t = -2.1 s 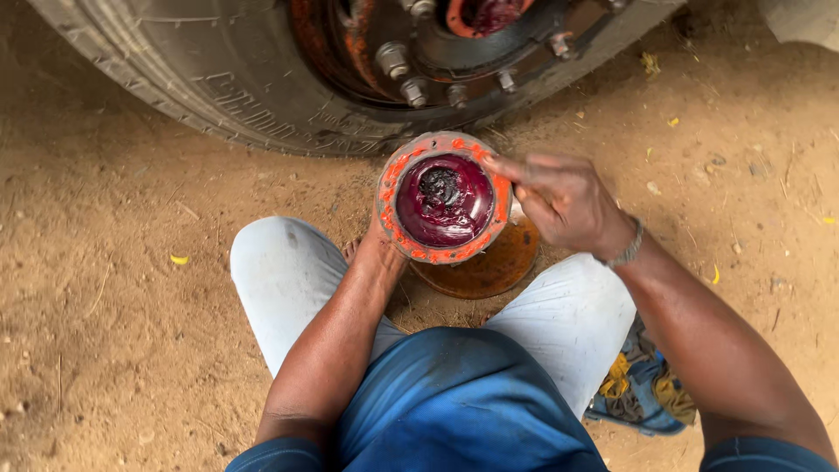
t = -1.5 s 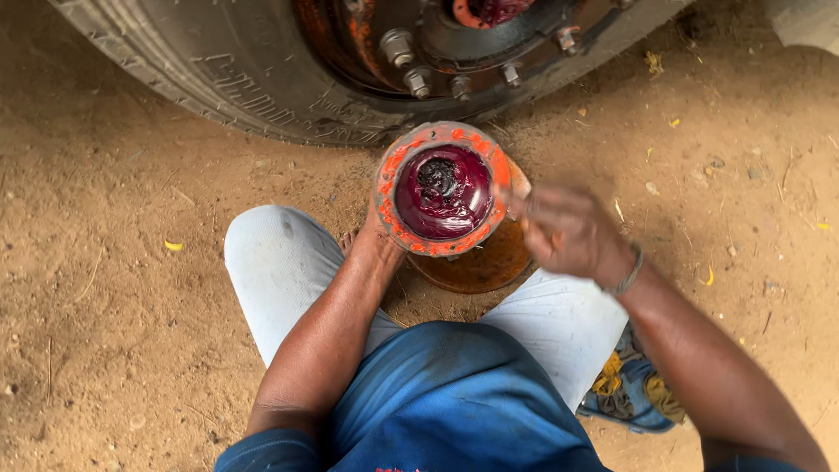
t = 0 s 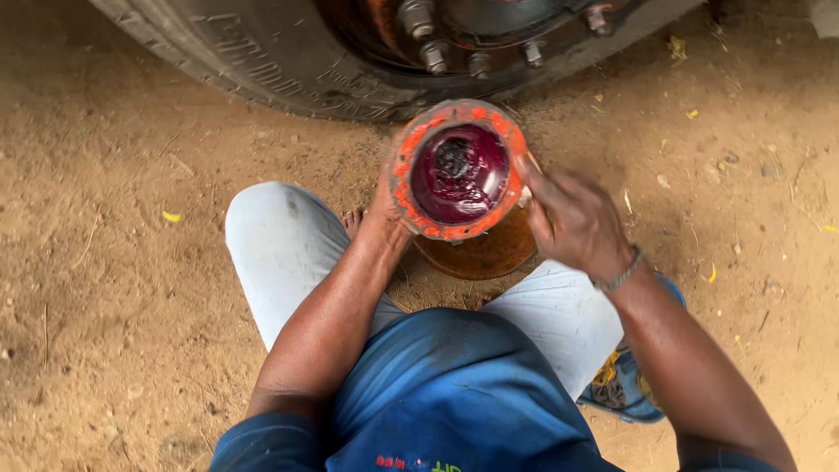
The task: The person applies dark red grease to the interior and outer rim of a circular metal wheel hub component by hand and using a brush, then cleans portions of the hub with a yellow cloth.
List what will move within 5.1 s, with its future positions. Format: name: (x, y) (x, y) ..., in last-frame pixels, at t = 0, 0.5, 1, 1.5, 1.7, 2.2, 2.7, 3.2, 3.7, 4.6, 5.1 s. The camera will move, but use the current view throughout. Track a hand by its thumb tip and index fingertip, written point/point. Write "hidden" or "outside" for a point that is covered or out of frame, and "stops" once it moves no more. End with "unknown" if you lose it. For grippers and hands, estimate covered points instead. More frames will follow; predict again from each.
orange-rimmed metal hub cap filled with grease: (459, 170) (448, 166) (441, 158) (433, 148) (424, 138) (437, 138) (473, 174) (475, 175) (473, 175) (470, 170) (465, 163)
left hand: (411, 127)/(447, 122) (412, 123)/(440, 115) (401, 118)/(431, 106) (388, 118)/(410, 102) (367, 123)/(399, 109) (380, 125)/(407, 113) (441, 135)/(466, 123) (443, 143)/(465, 128) (439, 138)/(468, 129) (413, 127)/(455, 120) (410, 129)/(448, 125)
right hand: (536, 198)/(517, 155) (521, 198)/(507, 153) (490, 232)/(484, 183) (457, 250)/(455, 198) (455, 242)/(462, 191) (412, 262)/(400, 212) (449, 288)/(424, 221) (452, 260)/(425, 188) (441, 239)/(422, 164) (457, 185)/(504, 105) (463, 183)/(500, 109)

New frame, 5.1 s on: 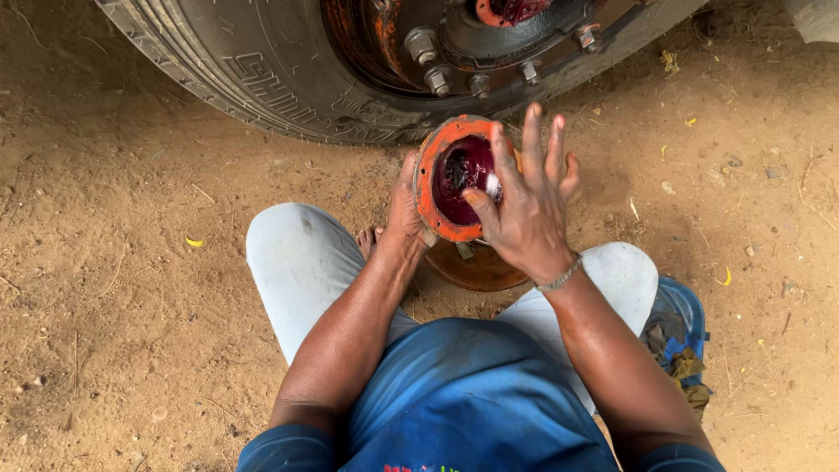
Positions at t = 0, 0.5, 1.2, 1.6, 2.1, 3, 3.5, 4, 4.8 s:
orange-rimmed metal hub cap filled with grease: (468, 178) (467, 186) (464, 187) (470, 183) (472, 177) (450, 178) (450, 164) (455, 178) (462, 182)
left hand: (415, 149)/(451, 143) (414, 153)/(450, 139) (416, 157)/(443, 151) (426, 154)/(460, 140) (430, 152)/(464, 137) (427, 138)/(459, 129) (417, 135)/(455, 124) (424, 142)/(460, 136) (424, 152)/(447, 133)
right hand: (465, 196)/(497, 126) (432, 224)/(467, 141) (468, 200)/(510, 134) (440, 233)/(454, 152) (435, 243)/(440, 172) (453, 204)/(488, 140) (489, 246)/(504, 184) (496, 235)/(505, 156) (424, 229)/(429, 146)

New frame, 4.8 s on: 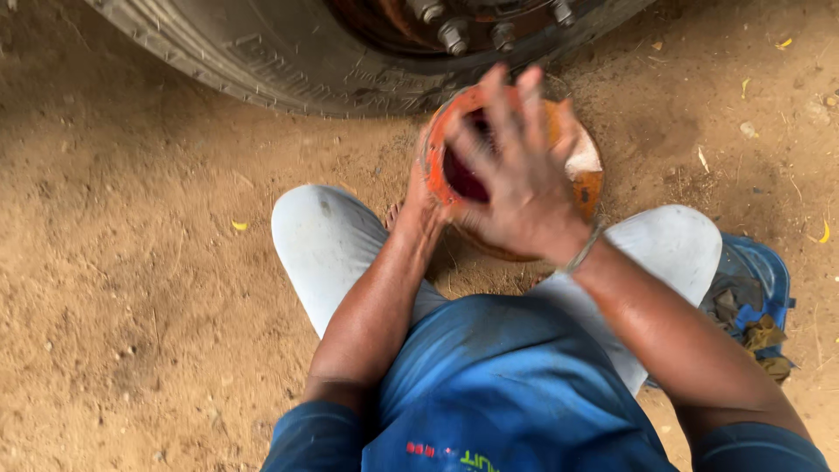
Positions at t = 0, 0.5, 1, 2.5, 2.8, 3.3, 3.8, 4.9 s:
orange-rimmed metal hub cap filled with grease: (485, 151) (460, 129) (451, 125) (479, 135) (484, 130) (476, 130) (463, 124) (467, 124)
left hand: (440, 121)/(467, 96) (416, 107)/(435, 86) (401, 112)/(422, 95) (435, 106)/(469, 93) (442, 120)/(470, 108) (423, 117)/(471, 109) (418, 114)/(467, 103) (418, 107)/(460, 92)
right hand: (435, 210)/(439, 116) (506, 251)/(505, 182) (455, 253)/(463, 177) (502, 196)/(590, 96) (511, 175)/(586, 71) (501, 166)/(559, 85) (505, 155)/(552, 89) (525, 149)/(549, 114)

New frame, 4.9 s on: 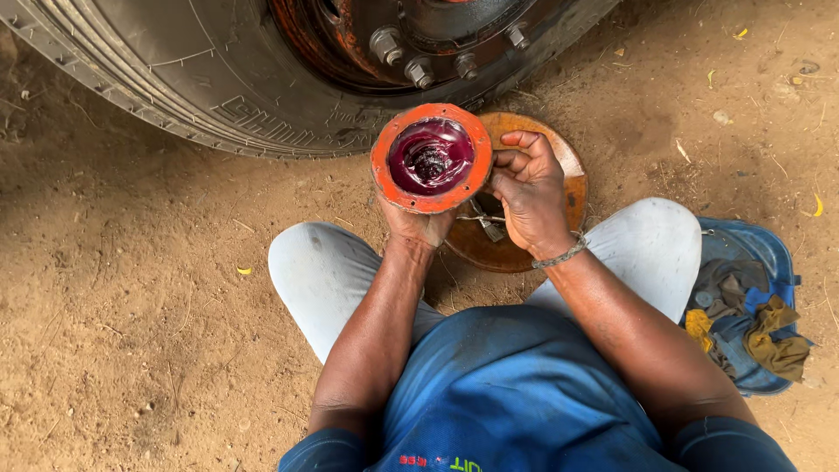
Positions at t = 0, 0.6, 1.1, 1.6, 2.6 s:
orange-rimmed metal hub cap filled with grease: (431, 159) (441, 164) (461, 168) (496, 158) (498, 174)
left hand: (383, 150)/(420, 131) (394, 153)/(431, 139) (407, 155)/(434, 141) (436, 162)/(467, 145) (470, 185)/(515, 165)
right hand: (488, 174)/(505, 139) (507, 164)/(516, 136) (528, 145)/(526, 123) (558, 127)/(555, 114) (590, 100)/(591, 89)

